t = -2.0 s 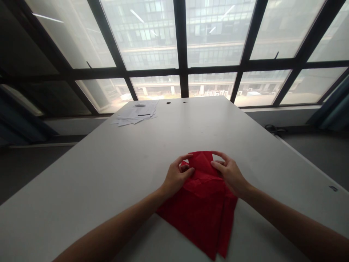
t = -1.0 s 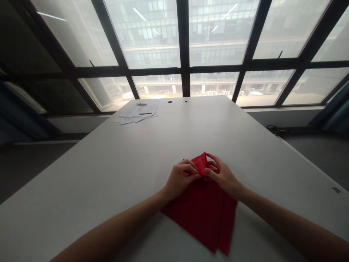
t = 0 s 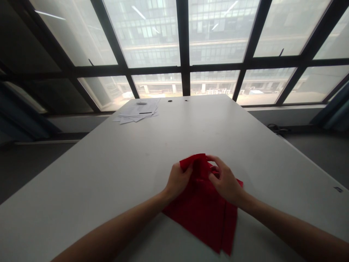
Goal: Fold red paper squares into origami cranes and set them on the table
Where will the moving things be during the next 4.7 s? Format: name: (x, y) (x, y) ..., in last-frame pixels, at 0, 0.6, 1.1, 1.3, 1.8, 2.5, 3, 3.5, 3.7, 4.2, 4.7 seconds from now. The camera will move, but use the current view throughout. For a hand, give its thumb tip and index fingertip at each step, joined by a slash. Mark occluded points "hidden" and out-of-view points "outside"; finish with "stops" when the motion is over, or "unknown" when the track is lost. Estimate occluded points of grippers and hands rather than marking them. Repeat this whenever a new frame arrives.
left hand: (194, 163)/(198, 165) (195, 163)/(200, 160) (196, 164)/(198, 160) (199, 167)/(200, 163) (196, 164)/(198, 165) (196, 162)/(196, 165) (195, 161)/(196, 155) (192, 157)/(198, 163) (194, 158)/(196, 164) (187, 157)/(192, 152) (191, 158)/(198, 158)
right hand: (211, 174)/(204, 157) (210, 174)/(205, 156) (212, 174)/(204, 157) (213, 172)/(204, 157) (213, 174)/(204, 157) (213, 172)/(205, 156) (206, 170)/(203, 155) (205, 179)/(197, 168) (205, 176)/(199, 170) (206, 178)/(200, 168) (208, 177)/(203, 171)

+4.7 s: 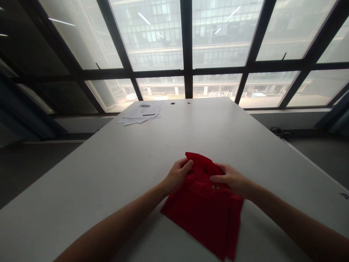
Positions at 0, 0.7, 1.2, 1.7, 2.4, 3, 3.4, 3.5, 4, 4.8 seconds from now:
folded red origami paper: (202, 167) (200, 171) (200, 171) (200, 170) (207, 177) (207, 180) (205, 189) (205, 190) (201, 189) (187, 151)
left hand: (194, 160)/(200, 160) (190, 157)/(195, 161) (195, 162)/(199, 160) (194, 162)/(199, 159) (206, 176)/(200, 187) (204, 168)/(210, 171) (206, 169)/(211, 176) (206, 169)/(209, 178) (200, 163)/(202, 170) (175, 140)/(175, 141)
right hand: (210, 179)/(205, 173) (209, 184)/(202, 169) (209, 179)/(203, 168) (209, 172)/(205, 170) (216, 165)/(209, 167) (210, 167)/(210, 174) (206, 173)/(210, 182) (204, 174)/(211, 183) (205, 173)/(206, 182) (198, 148)/(192, 161)

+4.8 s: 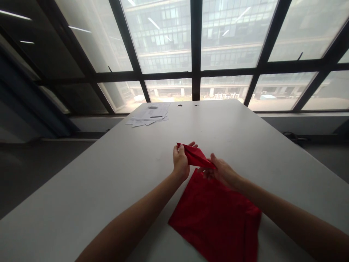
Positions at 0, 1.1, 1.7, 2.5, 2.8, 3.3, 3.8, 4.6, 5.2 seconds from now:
folded red origami paper: (196, 156) (196, 153) (199, 152) (202, 171) (198, 177) (196, 185) (196, 189) (193, 199) (196, 189)
stack of red paper squares: (217, 216) (217, 216) (217, 216) (217, 216) (217, 216) (247, 204) (250, 206) stops
left hand: (183, 144)/(184, 145) (184, 146)/(185, 145) (185, 145)/(186, 144) (197, 174)/(200, 162) (198, 192)/(197, 174) (181, 198)/(195, 176) (182, 199)/(198, 181) (196, 187)/(199, 191) (189, 171)/(195, 168)
right hand: (209, 154)/(201, 167) (212, 156)/(206, 161) (215, 154)/(209, 156) (206, 175)/(202, 174) (202, 179)/(201, 167) (234, 175)/(229, 166) (206, 182)/(201, 183) (207, 180)/(207, 180) (200, 187)/(194, 184)

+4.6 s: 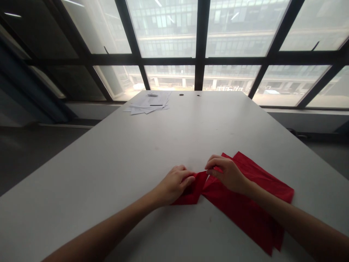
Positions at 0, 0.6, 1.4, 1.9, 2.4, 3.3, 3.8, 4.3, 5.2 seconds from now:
folded red origami paper: (192, 188) (195, 180) (198, 179) (197, 173) (196, 175) (195, 168) (194, 168) (195, 167) (189, 166)
left hand: (195, 177)/(198, 181) (190, 161)/(195, 158) (201, 179)/(203, 173) (194, 165)/(199, 167) (191, 162)/(195, 163) (192, 183)/(197, 164) (196, 189)/(197, 165) (199, 183)/(199, 160) (181, 189)/(184, 166)
right hand: (207, 171)/(206, 171) (199, 177)/(193, 174) (200, 174)/(196, 165) (198, 183)/(194, 163) (198, 187)/(193, 162) (199, 171)/(184, 150) (201, 178)/(191, 162) (198, 190)/(194, 163) (199, 190)/(194, 163)

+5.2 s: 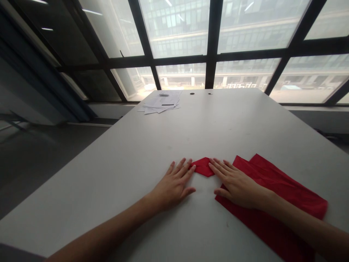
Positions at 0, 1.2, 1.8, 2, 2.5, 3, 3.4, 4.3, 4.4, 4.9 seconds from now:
folded red origami paper: (203, 167) (207, 168) (203, 168) (207, 168) (210, 167) (209, 167) (210, 170) (210, 174) stops
left hand: (195, 190)/(198, 167) (215, 194)/(207, 165) (197, 179)/(190, 156) (212, 192)/(208, 164) (207, 192)/(204, 165) (207, 176)/(214, 172) (207, 173)/(210, 172) (209, 173)/(212, 170) (209, 172)/(212, 171) (208, 171)/(209, 174)
right hand: (214, 192)/(208, 164) (213, 192)/(208, 165) (214, 192)/(208, 165) (214, 192)/(208, 165) (216, 186)/(217, 160) (217, 176)/(210, 163) (217, 170)/(209, 170) (214, 171)/(214, 175) stops

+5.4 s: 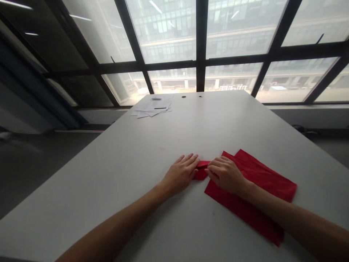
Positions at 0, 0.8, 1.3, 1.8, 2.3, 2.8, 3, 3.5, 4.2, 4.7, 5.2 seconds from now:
folded red origami paper: (201, 170) (198, 168) (198, 168) (198, 167) (199, 168) (199, 168) (199, 168) (199, 168) (199, 168) (197, 171) (189, 174)
left hand: (196, 169)/(201, 161) (200, 184)/(201, 162) (198, 178)/(202, 162) (199, 177)/(203, 162) (200, 178)/(205, 166) (199, 179)/(204, 167) (199, 179)/(204, 166) (200, 178)/(204, 166) (200, 178)/(204, 165) (201, 188)/(199, 165) (183, 200)/(184, 172)
right hand: (207, 170)/(208, 173) (202, 177)/(199, 158) (209, 162)/(209, 159) (205, 171)/(203, 166) (205, 170)/(202, 166) (203, 168)/(200, 158) (205, 164)/(202, 157) (204, 166)/(201, 157) (202, 172)/(198, 158) stops

